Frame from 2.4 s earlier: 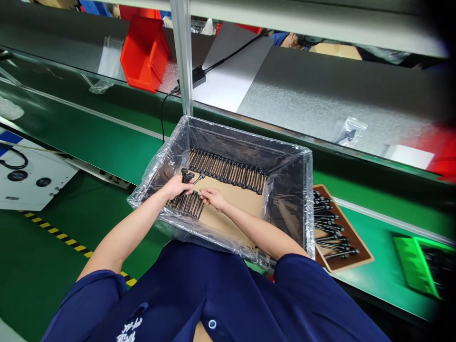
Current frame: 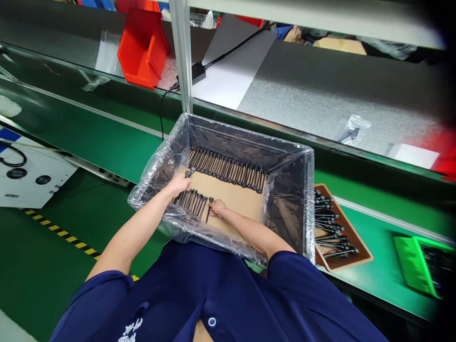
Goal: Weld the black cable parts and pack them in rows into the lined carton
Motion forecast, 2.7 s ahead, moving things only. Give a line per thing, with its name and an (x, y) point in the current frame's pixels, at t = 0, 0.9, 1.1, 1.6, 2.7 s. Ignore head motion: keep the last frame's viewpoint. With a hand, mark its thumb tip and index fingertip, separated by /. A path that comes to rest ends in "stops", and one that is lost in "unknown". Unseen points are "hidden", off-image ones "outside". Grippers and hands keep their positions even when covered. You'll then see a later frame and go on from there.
bunch of black cable parts: (188, 176) (195, 183) (194, 182) (192, 180) (200, 181)
black cable part: hidden (203, 186) (209, 186) (213, 209) hidden
left hand: (194, 181)/(194, 180) (203, 191)/(200, 188) (202, 186)/(200, 187) (199, 183)/(196, 187) (205, 182)/(206, 188)
right hand: (206, 203)/(209, 206) (200, 184)/(200, 185) (208, 180)/(212, 185) (209, 218)/(210, 219) (192, 188)/(192, 188)

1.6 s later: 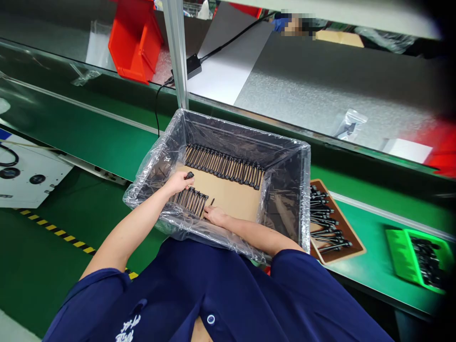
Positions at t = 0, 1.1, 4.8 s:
left hand: (196, 180)/(193, 184) (202, 180)/(202, 185) (245, 198)/(242, 197)
right hand: (206, 215)/(207, 216) (188, 185)/(188, 185) unknown

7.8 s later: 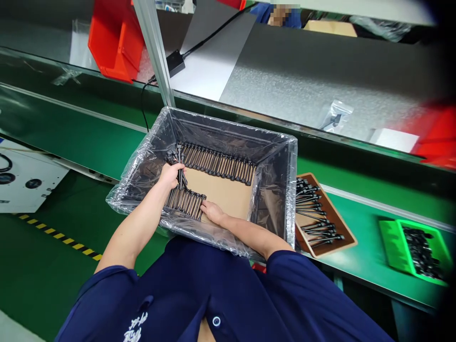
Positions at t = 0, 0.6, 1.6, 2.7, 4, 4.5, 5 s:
bunch of black cable parts: (177, 166) (191, 178) (186, 173) (191, 176) stops
black cable part: hidden (203, 178) (205, 207) (205, 209) hidden hidden hidden
black cable part: hidden hidden hidden (209, 177) (207, 206) (207, 209) hidden
black cable part: hidden hidden hidden hidden hidden (207, 185) (212, 208)
left hand: (186, 163)/(181, 163) (203, 179)/(198, 176) (200, 172)/(194, 171) (201, 180)/(200, 177) (202, 182)/(200, 176) (204, 181)/(198, 178) (203, 177)/(198, 173)
right hand: (203, 209)/(201, 210) (206, 171)/(209, 173) (201, 204)/(207, 204) (212, 168)/(215, 172) (205, 193)/(204, 198) (211, 179)/(212, 183) (210, 207)/(212, 208)

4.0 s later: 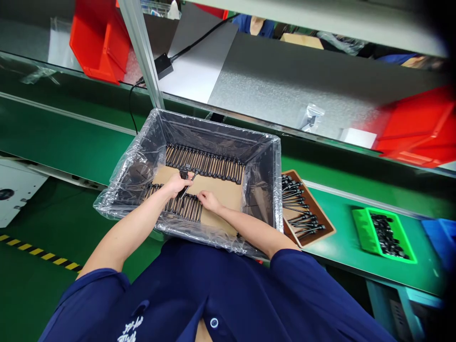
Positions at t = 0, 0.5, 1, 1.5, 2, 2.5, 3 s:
black cable part: hidden (199, 186) (205, 209) (204, 209) (203, 211) hidden hidden
black cable part: hidden hidden hidden hidden (197, 192) (205, 206) (208, 211)
right hand: (197, 194)/(197, 199) (203, 180)/(204, 183) (203, 208)/(205, 209) (202, 203)/(206, 205) (194, 182)/(194, 182) (211, 206)/(209, 206) (204, 221)/(205, 222)

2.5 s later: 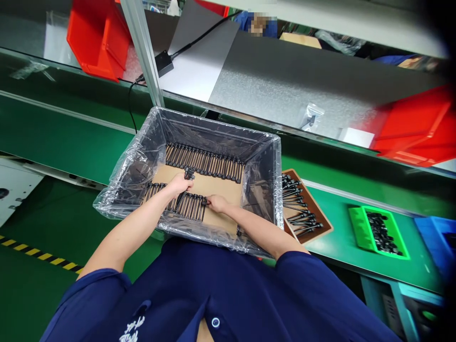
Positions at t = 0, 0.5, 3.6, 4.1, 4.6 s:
black cable part: hidden hidden hidden (204, 184) (212, 206)
left hand: (194, 187)/(190, 182) (198, 186)/(194, 182) (202, 186)/(198, 184) (204, 183)/(199, 183) (203, 182)/(199, 183)
right hand: (211, 205)/(210, 206) (204, 220)/(205, 222) unknown

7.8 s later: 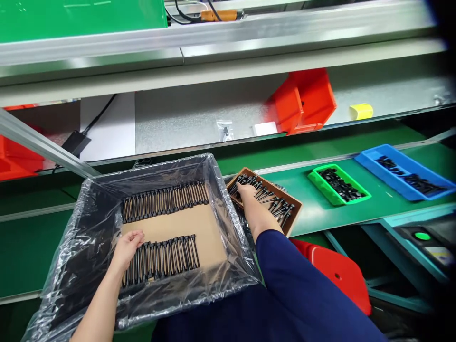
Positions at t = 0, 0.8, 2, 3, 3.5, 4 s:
bunch of black cable parts: hidden (255, 189) (138, 230) (134, 229) (137, 229) (138, 229)
left hand: (146, 233)/(143, 233) (151, 234)/(148, 234) (149, 232)/(152, 225) (145, 227)/(143, 225) (149, 228)/(146, 225) (151, 229)/(150, 225)
right hand: (236, 183)/(252, 188) (247, 190)/(255, 192) (151, 232)/(150, 225) (201, 260)/(202, 262) (200, 247)/(201, 250) (191, 243)/(194, 242)

